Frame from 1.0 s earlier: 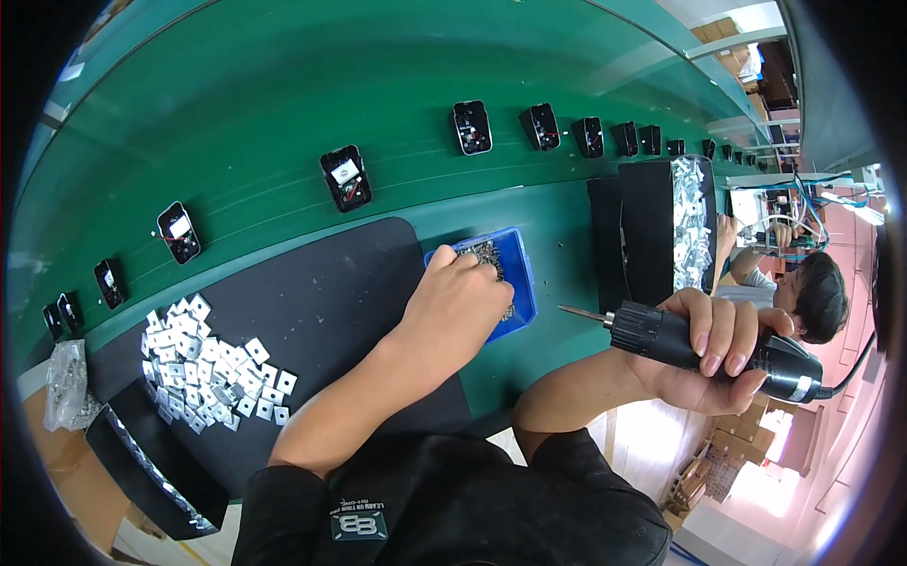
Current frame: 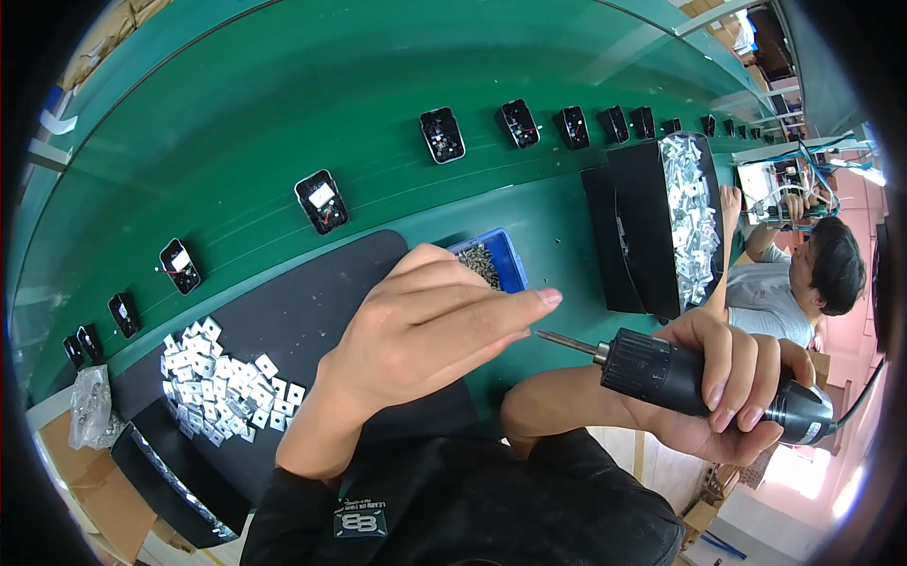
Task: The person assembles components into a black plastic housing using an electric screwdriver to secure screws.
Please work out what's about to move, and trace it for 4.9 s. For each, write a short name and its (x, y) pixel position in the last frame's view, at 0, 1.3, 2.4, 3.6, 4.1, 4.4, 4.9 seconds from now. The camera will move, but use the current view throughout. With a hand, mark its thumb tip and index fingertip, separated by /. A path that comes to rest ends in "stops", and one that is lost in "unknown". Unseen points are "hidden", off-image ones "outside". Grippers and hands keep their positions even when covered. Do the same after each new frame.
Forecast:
black electric screwdriver: (697, 382) (690, 395) (671, 375) (698, 371) (711, 381) (733, 388) (741, 359)
small square metal plate: hidden hidden hidden (267, 376) (316, 312) (368, 133) (375, 146)
small screw: (527, 333) hidden (494, 307) (568, 318) (563, 333) (601, 349) (628, 329)
left hand: (514, 334)/(536, 300) (497, 327)/(533, 301) (477, 323)/(479, 304) (267, 382)/(268, 361) (303, 321)/(296, 312) (362, 144)/(346, 143) (374, 150)/(360, 145)
right hand: (776, 445)/(816, 373) (758, 472)/(803, 399) (755, 453)/(802, 361) (768, 437)/(797, 379) (767, 441)/(800, 373) (764, 438)/(803, 364) (774, 404)/(799, 330)

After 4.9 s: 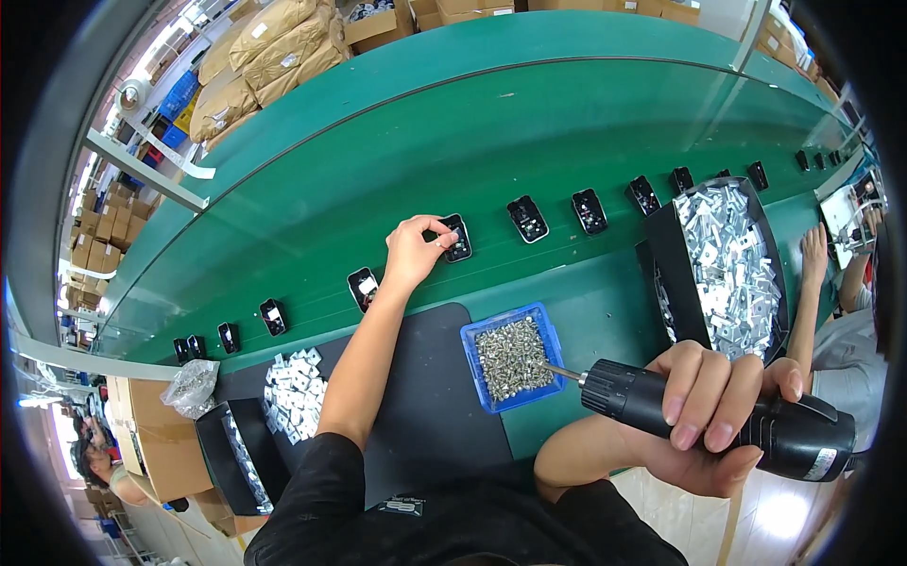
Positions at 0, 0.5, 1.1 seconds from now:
black electric screwdriver: (701, 412) (702, 409) (669, 394)
black plastic housing: (455, 238) (455, 238) (478, 316)
small square metal plate: (452, 235) (454, 236) (479, 307)
small screw: (547, 366) (543, 363) (513, 344)
left hand: (453, 238)/(443, 234) (434, 254)/(424, 205) (485, 356)/(477, 258)
right hand: (746, 470)/(798, 372) (749, 468)/(800, 363) (716, 450)/(775, 361)

